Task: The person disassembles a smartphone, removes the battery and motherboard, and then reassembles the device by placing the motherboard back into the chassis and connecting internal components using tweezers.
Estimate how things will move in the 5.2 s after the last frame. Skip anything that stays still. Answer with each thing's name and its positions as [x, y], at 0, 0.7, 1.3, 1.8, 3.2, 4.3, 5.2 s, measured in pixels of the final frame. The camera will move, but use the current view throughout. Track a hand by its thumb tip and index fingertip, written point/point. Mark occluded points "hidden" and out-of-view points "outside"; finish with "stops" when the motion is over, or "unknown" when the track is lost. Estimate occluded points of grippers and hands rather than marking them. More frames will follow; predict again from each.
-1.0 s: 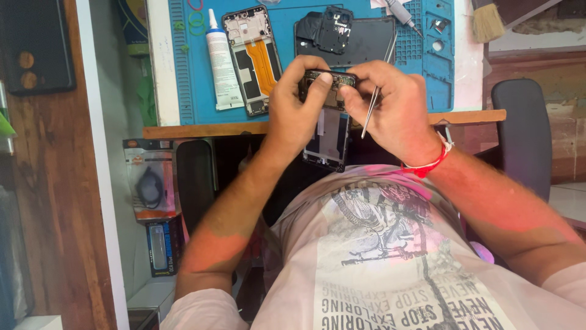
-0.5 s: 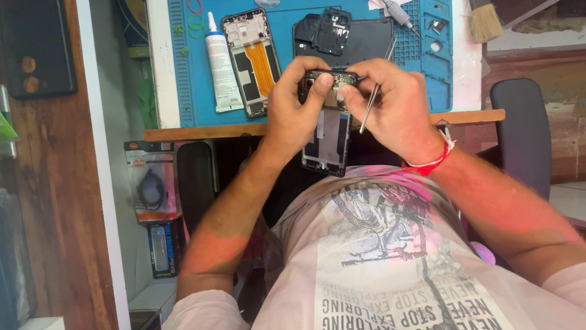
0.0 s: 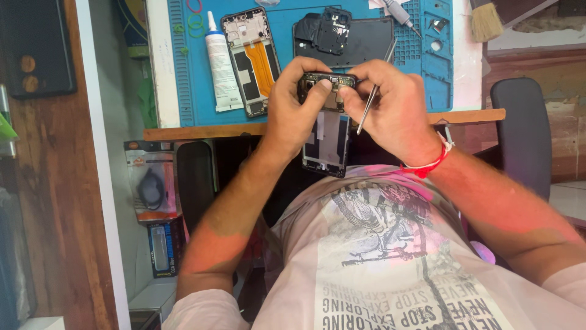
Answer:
open smartphone chassis with motherboard: [327, 124] [329, 122] [332, 133] [332, 140] [336, 112] [350, 93] [352, 94]
metal tweezers: [375, 87] [381, 86] [395, 97] [391, 107] [390, 68] [398, 53] [391, 57]
left hand: [327, 83]/[328, 73] [341, 93]/[332, 68] [336, 108]/[333, 76] [335, 111]/[335, 84] [331, 84]/[334, 63] [319, 78]/[337, 54] [324, 79]/[335, 56]
right hand: [344, 90]/[351, 80] [346, 89]/[352, 74] [337, 123]/[343, 82] [329, 139]/[344, 85] [357, 71]/[363, 68] [370, 49]/[363, 41] [364, 52]/[361, 43]

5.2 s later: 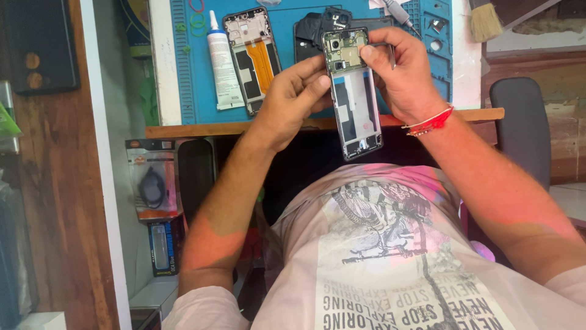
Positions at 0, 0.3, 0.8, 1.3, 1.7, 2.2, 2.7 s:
open smartphone chassis with motherboard: [353, 93] [348, 94] [343, 96] [339, 100] [335, 103] [336, 102] [327, 73]
metal tweezers: [393, 57] [390, 60] [388, 66] [384, 71] [378, 81] [379, 79] [381, 69]
left hand: [326, 78]/[336, 56] [321, 75]/[335, 59] [319, 74]/[329, 69] [317, 73]/[321, 76] [323, 74]/[324, 69] [327, 79]/[327, 68] [296, 61]/[300, 51]
right hand: [366, 52]/[363, 43] [363, 54]/[364, 46] [357, 61]/[362, 47] [354, 67]/[360, 50] [350, 76]/[359, 56] [350, 72]/[360, 54] [333, 113]/[356, 48]

